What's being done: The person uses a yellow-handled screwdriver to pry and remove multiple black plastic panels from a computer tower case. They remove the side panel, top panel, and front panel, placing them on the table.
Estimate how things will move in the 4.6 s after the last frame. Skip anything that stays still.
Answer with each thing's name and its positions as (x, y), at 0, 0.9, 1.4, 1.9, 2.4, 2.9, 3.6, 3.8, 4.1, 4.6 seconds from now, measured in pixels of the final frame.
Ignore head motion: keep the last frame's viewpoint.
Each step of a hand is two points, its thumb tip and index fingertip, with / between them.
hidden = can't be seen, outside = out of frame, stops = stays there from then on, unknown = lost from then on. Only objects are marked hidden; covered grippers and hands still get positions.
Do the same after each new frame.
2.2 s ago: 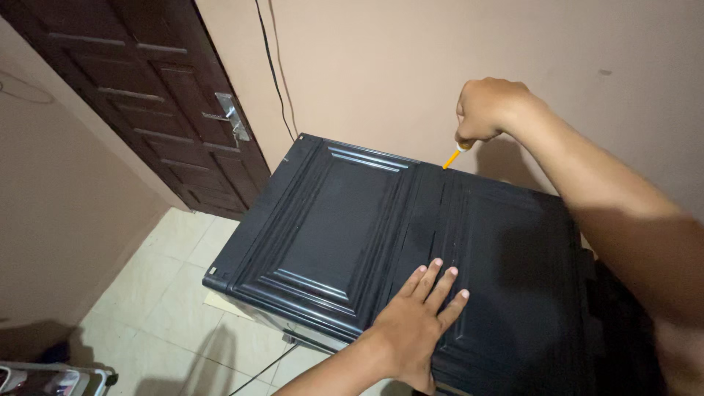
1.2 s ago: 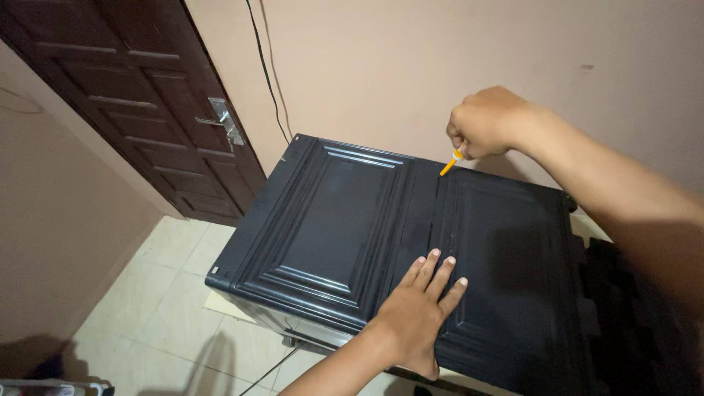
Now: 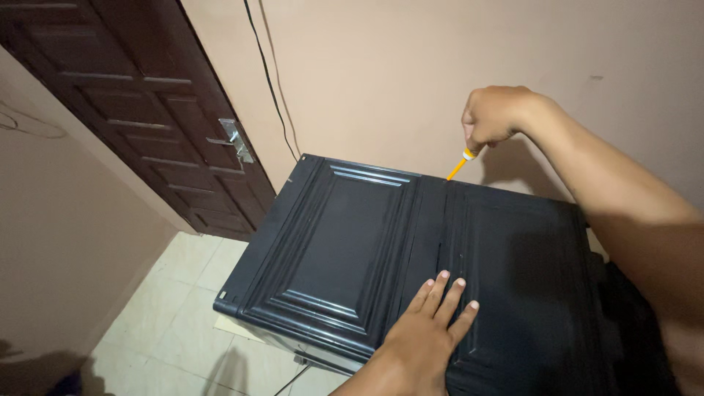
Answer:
yellow-handled screwdriver: (469, 155) (471, 165) (473, 164) (467, 170) (586, 194) outside outside outside outside outside
black plastic tabbed panel: (520, 286) (520, 286) (520, 286) (520, 286) (520, 286) (513, 290) (507, 290) (506, 287) (507, 292) (509, 296)
left hand: outside/(471, 305) outside/(467, 303) outside/(471, 303) outside/(471, 303) outside/(468, 305) (468, 302)/(469, 231) (470, 246)/(454, 200) (466, 241)/(451, 200) (460, 232)/(451, 199) (458, 234)/(450, 201)
right hand: (474, 155)/(478, 148) (476, 168)/(485, 158) (481, 165)/(485, 159) (479, 168)/(473, 166) (607, 226)/(574, 211) outside outside outside outside outside

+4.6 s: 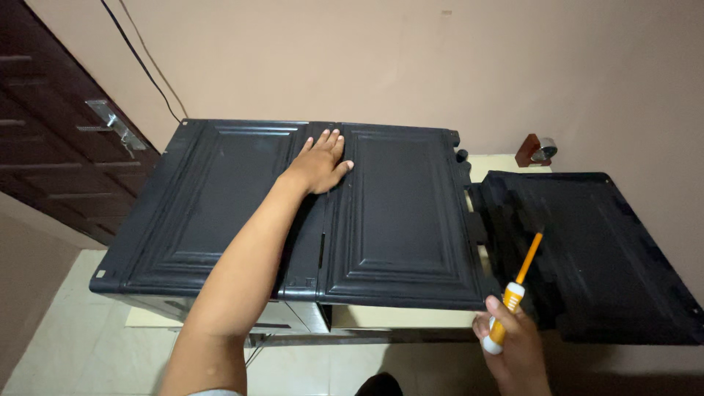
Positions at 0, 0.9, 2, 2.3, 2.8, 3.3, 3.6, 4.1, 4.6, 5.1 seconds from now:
yellow-handled screwdriver: (515, 289) (522, 279) (466, 120) (468, 108) (471, 109) (471, 114) (491, 141) (527, 290) (538, 281) (539, 274)
right hand: (491, 299)/(497, 305) (498, 291)/(500, 294) (456, 128)/(457, 134) (454, 123)/(456, 124) (455, 123)/(457, 124) (454, 128)/(457, 128) (476, 154)/(473, 158) (507, 288)/(496, 292) (514, 292)/(515, 292) (513, 284)/(506, 290)

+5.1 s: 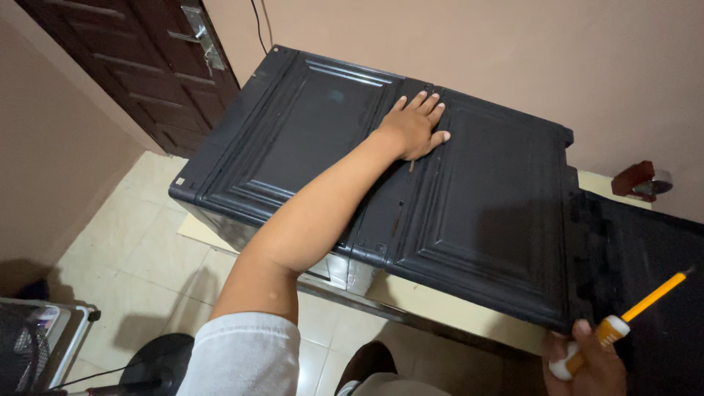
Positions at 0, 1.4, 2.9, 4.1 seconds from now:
yellow-handled screwdriver: (617, 323) (638, 313) (472, 111) (433, 70)
black plastic tabbed panel: (491, 198) (507, 196) (495, 203) (499, 200)
left hand: (446, 136)/(441, 106) (465, 173)/(448, 128) (422, 281)/(444, 213) (430, 281)/(454, 215)
right hand: (580, 324)/(567, 327) (601, 304)/(581, 328) (487, 126)/(491, 108) (429, 63)/(433, 32)

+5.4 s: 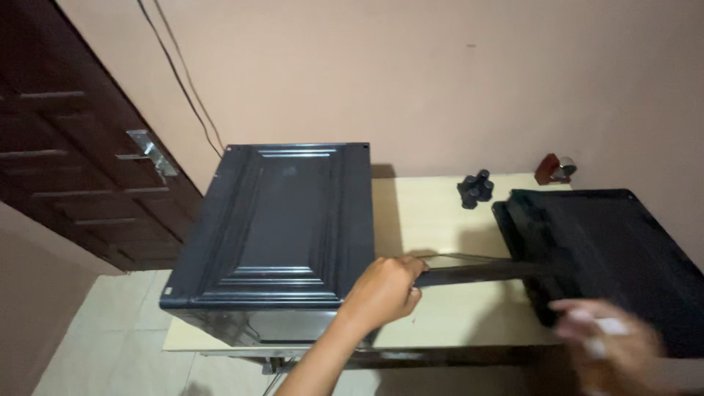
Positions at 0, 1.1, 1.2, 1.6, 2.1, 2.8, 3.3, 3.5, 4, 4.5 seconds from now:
yellow-handled screwdriver: (600, 339) (620, 391) outside outside outside (609, 382) (487, 359) (490, 314) (415, 270) (401, 253)
black plastic tabbed panel: (484, 267) (665, 286) (682, 291) (703, 271) (681, 274) (497, 294) stops
left hand: (413, 289)/(422, 272) (536, 321)/(511, 290) (548, 319)/(525, 288) (600, 289)/(581, 265) (630, 300)/(575, 278) (556, 325)/(548, 323) (359, 304)/(347, 296) (346, 326)/(328, 307) (372, 320)/(334, 303) (376, 309)/(338, 297)
right hand: (582, 313)/(569, 301) (669, 337)/(649, 318) (679, 343)/(657, 331) outside/(653, 392) (643, 395)/(633, 385) (592, 354)/(582, 342) (527, 325)/(515, 320) (568, 281)/(551, 291) (483, 221)/(468, 248) (450, 193)/(443, 214)

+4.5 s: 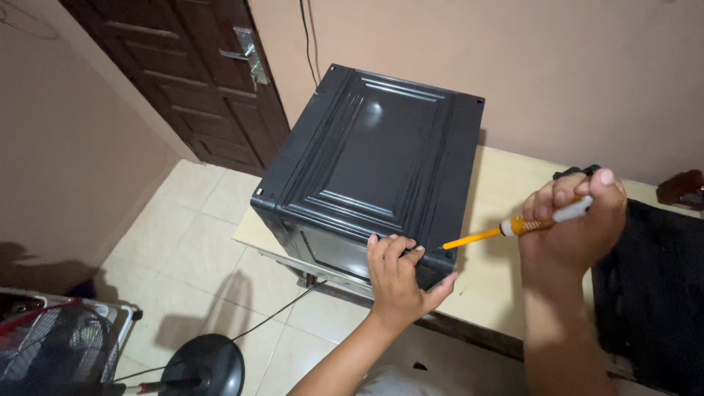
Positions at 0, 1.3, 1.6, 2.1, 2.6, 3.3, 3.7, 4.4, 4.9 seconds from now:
yellow-handled screwdriver: (509, 228) (507, 246) (508, 243) (492, 257) (487, 254) (503, 245) (504, 207) (489, 212) (521, 149)
left hand: (452, 274)/(419, 250) (445, 259)/(395, 247) (448, 259)/(397, 244) (444, 256)/(397, 243) (447, 258)/(398, 242) (445, 262)/(398, 241) (448, 262)/(403, 239) (455, 263)/(408, 234) (466, 264)/(431, 205)
right hand: (603, 179)/(581, 200) (607, 213)/(576, 229) (534, 225)/(549, 218) (537, 284)/(490, 256) (530, 266)/(492, 254) (537, 258)/(504, 248) (519, 218)/(497, 206) (512, 215)/(482, 208) (524, 157)/(515, 140)

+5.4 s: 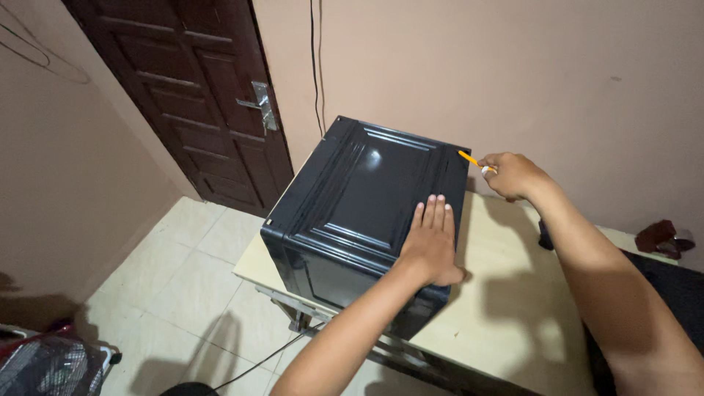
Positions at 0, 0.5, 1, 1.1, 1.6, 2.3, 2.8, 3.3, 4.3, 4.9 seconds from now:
yellow-handled screwdriver: (485, 168) (484, 148) (485, 147) (489, 148) (485, 160) (483, 153) (493, 287) (439, 319) (490, 243) (488, 273)
black plastic box case: (368, 218) (368, 212) (366, 213) (366, 212) (366, 211) (369, 213) (366, 214) (365, 218) (372, 216) (382, 187)
left hand: (465, 276)/(445, 204) (457, 274)/(443, 204) (447, 276)/(442, 207) (451, 275)/(442, 205) (459, 271)/(444, 202) (462, 269)/(447, 203) (468, 245)/(447, 191) (279, 251)/(247, 239) (294, 165)/(282, 165) (320, 142)/(302, 136)
right hand: (488, 173)/(479, 163) (499, 151)/(480, 146) (502, 147)/(479, 145) (499, 152)/(481, 148) (492, 166)/(481, 158) (504, 156)/(483, 154) (485, 285)/(480, 283) (414, 325)/(424, 315) (461, 238)/(471, 236) (456, 268)/(461, 258)

